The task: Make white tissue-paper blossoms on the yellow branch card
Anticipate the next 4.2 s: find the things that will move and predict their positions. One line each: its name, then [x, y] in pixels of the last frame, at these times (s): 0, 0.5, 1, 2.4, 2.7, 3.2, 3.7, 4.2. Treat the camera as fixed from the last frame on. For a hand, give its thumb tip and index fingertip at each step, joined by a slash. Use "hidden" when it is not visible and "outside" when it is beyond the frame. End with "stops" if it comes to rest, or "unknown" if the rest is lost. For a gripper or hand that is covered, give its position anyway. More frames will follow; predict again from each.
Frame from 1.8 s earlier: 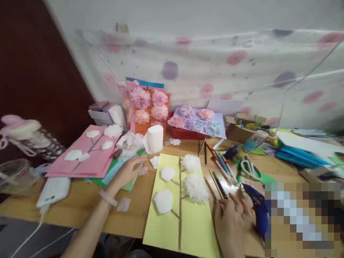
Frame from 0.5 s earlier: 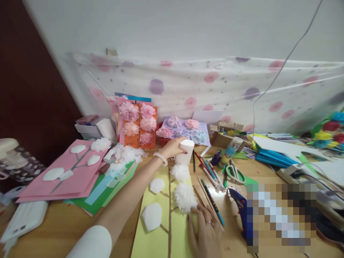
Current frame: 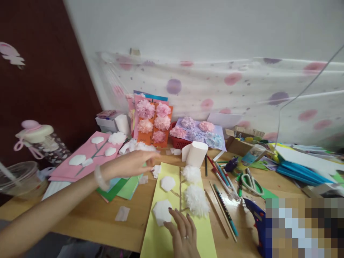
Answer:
small stack of white tissue squares: [156, 171] [156, 171] [156, 171] [170, 184] [171, 182] [170, 179] [166, 179] [165, 178]
small thin white tissue square: [123, 214] [126, 206] [147, 168] hidden hidden hidden hidden hidden
left hand: [152, 165]/[161, 159] [128, 201]/[125, 205] [147, 168]/[145, 169] [166, 184]/[171, 182] [165, 183]/[166, 185] [165, 179]/[161, 181] [164, 174]/[162, 168] [165, 177]/[162, 171]
right hand: [161, 242]/[165, 224] [158, 251]/[163, 214] [166, 228]/[168, 208] [172, 176]/[165, 177] [173, 174]/[164, 178] [171, 174]/[170, 171] [169, 176]/[170, 176] [167, 174]/[168, 180]

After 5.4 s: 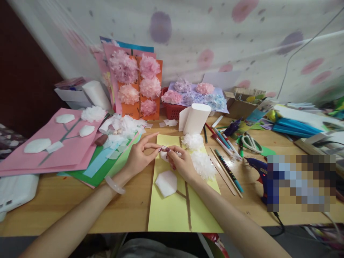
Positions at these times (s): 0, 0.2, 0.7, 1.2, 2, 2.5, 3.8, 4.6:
left hand: [160, 149]/[158, 133] [160, 149]/[157, 132] [160, 149]/[156, 132] [161, 149]/[155, 131] [158, 147]/[153, 136] [160, 147]/[157, 140] [160, 150]/[159, 138] [156, 142]/[151, 137]

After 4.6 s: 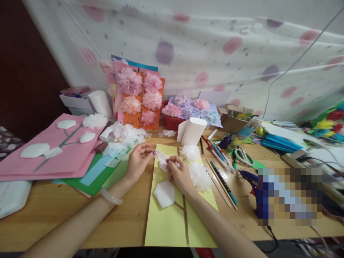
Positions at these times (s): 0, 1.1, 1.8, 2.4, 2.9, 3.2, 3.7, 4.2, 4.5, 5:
left hand: [156, 152]/[151, 147] [163, 162]/[165, 157] [160, 160]/[159, 162] [161, 164]/[161, 158] [160, 156]/[160, 156] [160, 156]/[161, 157] [161, 157]/[159, 154] [162, 158]/[159, 152] [161, 158]/[159, 154] [159, 156]/[157, 156]

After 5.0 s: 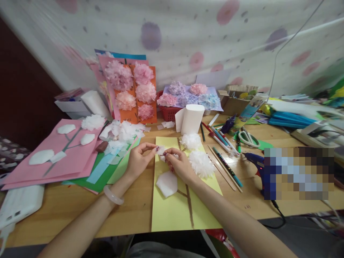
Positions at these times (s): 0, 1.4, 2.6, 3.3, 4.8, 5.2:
left hand: [158, 149]/[157, 148] [144, 139]/[140, 137] [160, 151]/[158, 153] [161, 154]/[158, 156] stops

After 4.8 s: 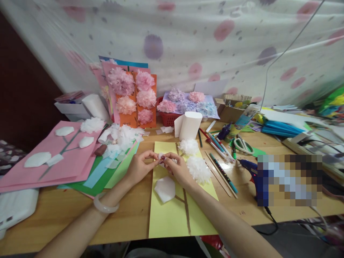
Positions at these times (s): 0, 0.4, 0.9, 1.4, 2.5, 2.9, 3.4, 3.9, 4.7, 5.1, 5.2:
yellow branch card with white blossoms: [182, 189] [182, 189] [182, 189] [182, 189] [182, 189] [182, 189] [182, 189] [183, 193] [175, 182] [175, 179] [175, 179]
blue hot glue gun: [256, 176] [256, 176] [256, 176] [256, 176] [256, 176] [256, 176] [256, 176] [268, 177] [240, 216] [230, 209] [228, 206]
left hand: [160, 160]/[157, 161] [160, 161]/[158, 162] [162, 160]/[160, 155] [153, 150]/[153, 147] [126, 138]/[126, 138] [131, 141]/[133, 141] [130, 141]/[131, 142] [202, 180]/[198, 161] [190, 184]/[191, 187] [188, 188]/[188, 190] [189, 188]/[188, 190]
right hand: [162, 157]/[163, 163] [162, 158]/[161, 162] [162, 157]/[161, 160] [163, 155]/[164, 158] [143, 132]/[146, 131] [146, 126]/[148, 124] [291, 178]/[301, 186] [258, 177]/[251, 175] [229, 216]/[243, 227] [218, 209]/[234, 219] [216, 207]/[232, 216]

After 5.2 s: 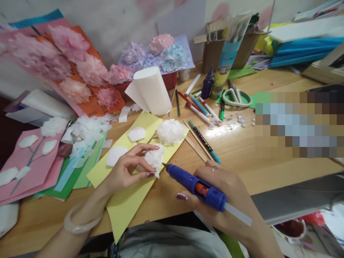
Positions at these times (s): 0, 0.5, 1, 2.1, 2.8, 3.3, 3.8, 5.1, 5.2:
blue hot glue gun: [197, 186] [194, 182] [193, 181] [192, 167] [193, 168] [193, 172] [193, 175] [193, 168] [192, 168]
right hand: [176, 192]/[203, 197] [175, 189]/[193, 192] [175, 187]/[195, 192] [174, 171]/[190, 181] [175, 170]/[193, 185] [175, 177]/[193, 189] [173, 180]/[191, 190] [176, 171]/[198, 185] [176, 171]/[197, 185]

